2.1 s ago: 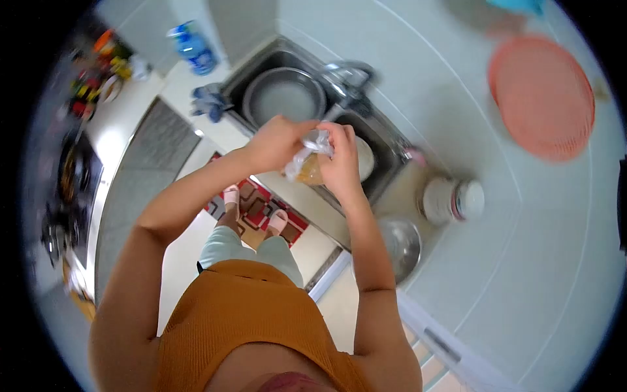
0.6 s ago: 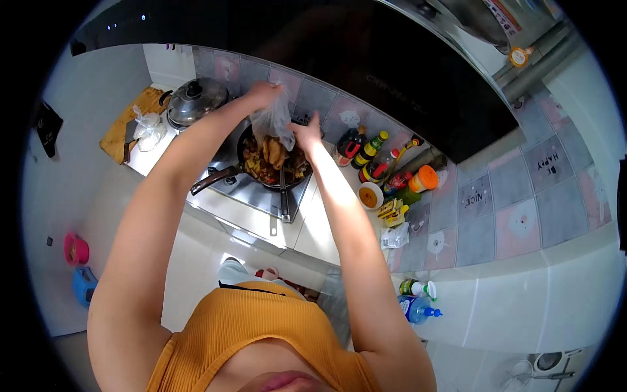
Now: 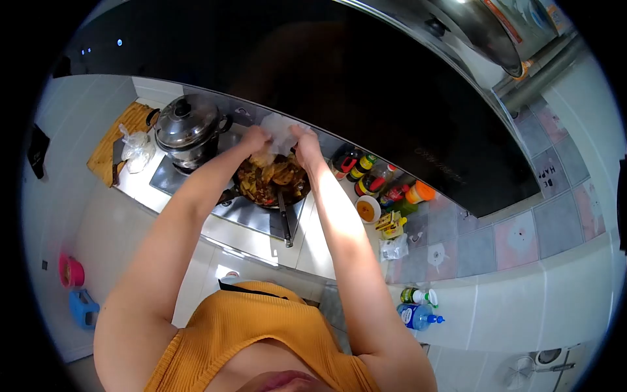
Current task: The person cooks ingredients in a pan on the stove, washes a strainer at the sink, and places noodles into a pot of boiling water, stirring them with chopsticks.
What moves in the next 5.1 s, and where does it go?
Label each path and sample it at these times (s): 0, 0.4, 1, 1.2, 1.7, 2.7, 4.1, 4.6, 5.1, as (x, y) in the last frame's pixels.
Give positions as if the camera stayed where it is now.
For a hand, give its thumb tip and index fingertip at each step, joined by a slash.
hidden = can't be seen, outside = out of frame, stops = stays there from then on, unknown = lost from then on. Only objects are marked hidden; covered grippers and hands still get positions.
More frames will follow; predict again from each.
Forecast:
clear plastic bag: (280, 134) (290, 137) (302, 137) (293, 155) (130, 226) (38, 266) hidden hidden hidden
left hand: (270, 133)/(266, 124) (278, 128)/(275, 127) (290, 149)/(296, 141) (270, 157)/(267, 148) (120, 224)/(116, 223) unknown
right hand: (298, 124)/(293, 123) (308, 130)/(304, 131) (304, 136)/(293, 136) (294, 152)/(295, 143) (135, 239)/(127, 208) (43, 268)/(39, 262) (129, 351)/(139, 352) (201, 285)/(219, 275) (279, 228)/(285, 206)

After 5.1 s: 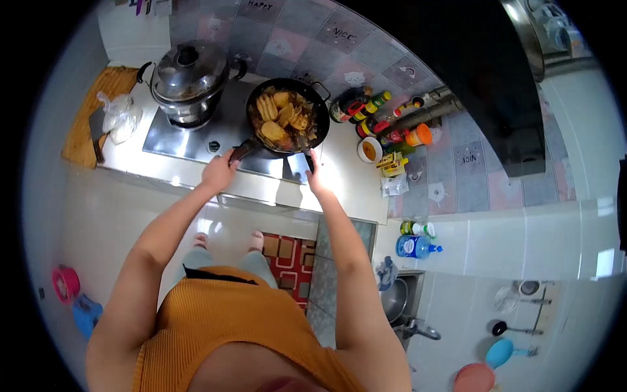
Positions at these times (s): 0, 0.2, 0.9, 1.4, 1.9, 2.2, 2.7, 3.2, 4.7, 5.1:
metal spatula with black handle: (306, 151) (327, 133) (332, 132) (324, 124) (342, 126) (319, 104) (317, 134) (310, 156) (289, 92) (308, 125)
right hand: (306, 173)/(311, 151) (352, 150)/(344, 139) (361, 147)/(353, 134) (344, 132)/(339, 135) (361, 137)/(360, 129) (343, 107)/(348, 111) (337, 151)/(335, 141) (332, 170)/(328, 159) (288, 80)/(291, 81) (330, 140)/(327, 129)

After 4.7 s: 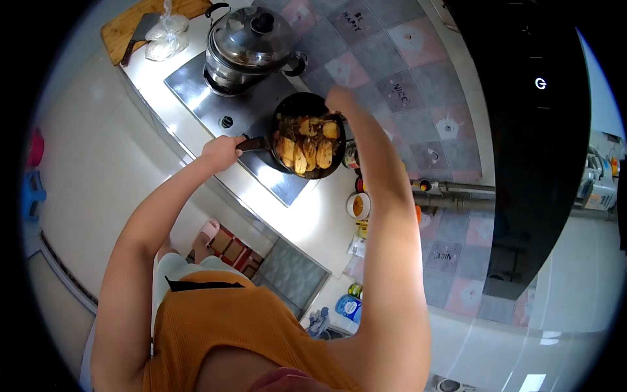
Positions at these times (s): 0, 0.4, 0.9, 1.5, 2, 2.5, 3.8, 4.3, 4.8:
metal spatula with black handle: (326, 117) (327, 159) (317, 180) (325, 157) (320, 165) (307, 115) (329, 165) (323, 156) (353, 169)
right hand: (333, 106)/(335, 108) (340, 184)/(342, 172) (330, 203)/(331, 193) (327, 173)/(332, 165) (325, 185)/(329, 176) (321, 124)/(315, 115) (338, 194)/(341, 182) (322, 170)/(326, 163) (368, 177)/(366, 183)

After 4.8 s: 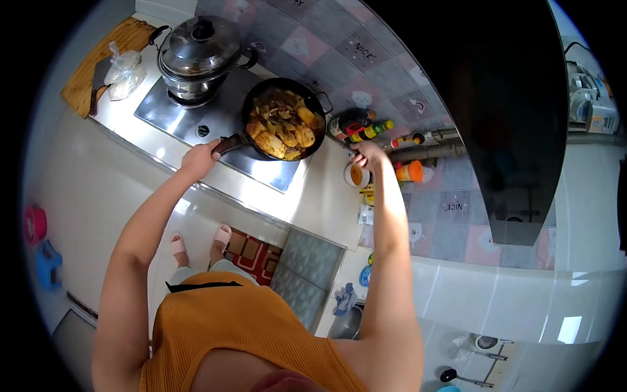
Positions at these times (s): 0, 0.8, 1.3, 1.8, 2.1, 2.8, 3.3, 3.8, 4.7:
metal spatula with black handle: (334, 139) (311, 164) (306, 150) (328, 121) (315, 145) (307, 167) (288, 150) (330, 131) (304, 111)
right hand: (352, 143)/(351, 149) (327, 193)/(328, 180) (321, 169)/(319, 164) (346, 133)/(346, 138) (332, 158)/(336, 167) (322, 191)/(325, 178) (294, 166)/(296, 156) (348, 141)/(348, 146) (328, 119)/(328, 116)

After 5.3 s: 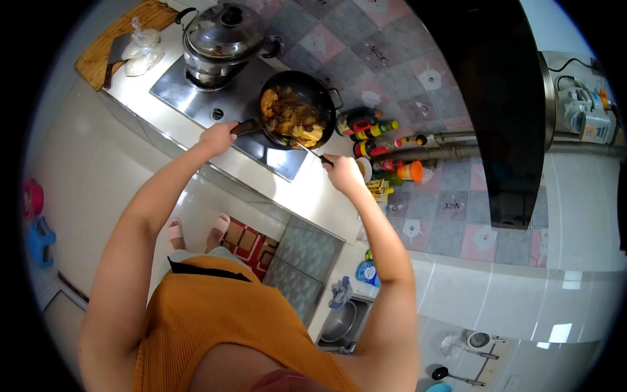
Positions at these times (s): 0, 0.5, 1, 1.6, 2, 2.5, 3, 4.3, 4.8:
metal spatula with black handle: (308, 151) (302, 101) (322, 110) (302, 90) (330, 137) (305, 137) (348, 121) (313, 133) (336, 136)
right hand: (326, 165)/(325, 156) (326, 119)/(320, 107) (345, 118)/(337, 111) (317, 85)/(319, 87) (347, 156)/(347, 146) (317, 151)/(318, 144) (368, 128)/(371, 136) (329, 150)/(329, 149) (348, 150)/(343, 150)

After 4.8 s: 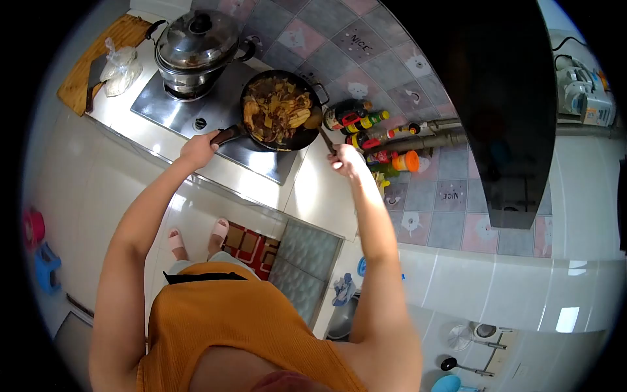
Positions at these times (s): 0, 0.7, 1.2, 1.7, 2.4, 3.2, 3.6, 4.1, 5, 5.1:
metal spatula with black handle: (322, 134) (326, 113) (302, 134) (289, 149) (297, 107) (301, 104) (305, 156) (305, 144) (305, 137) (313, 133)
right hand: (336, 148)/(331, 148) (346, 116)/(349, 122) (316, 154)/(321, 143) (304, 163)/(306, 156) (320, 116)/(314, 112) (312, 103)/(314, 102) (321, 178)/(322, 166) (318, 160)/(318, 151) (315, 160)/(318, 153) (329, 158)/(332, 149)

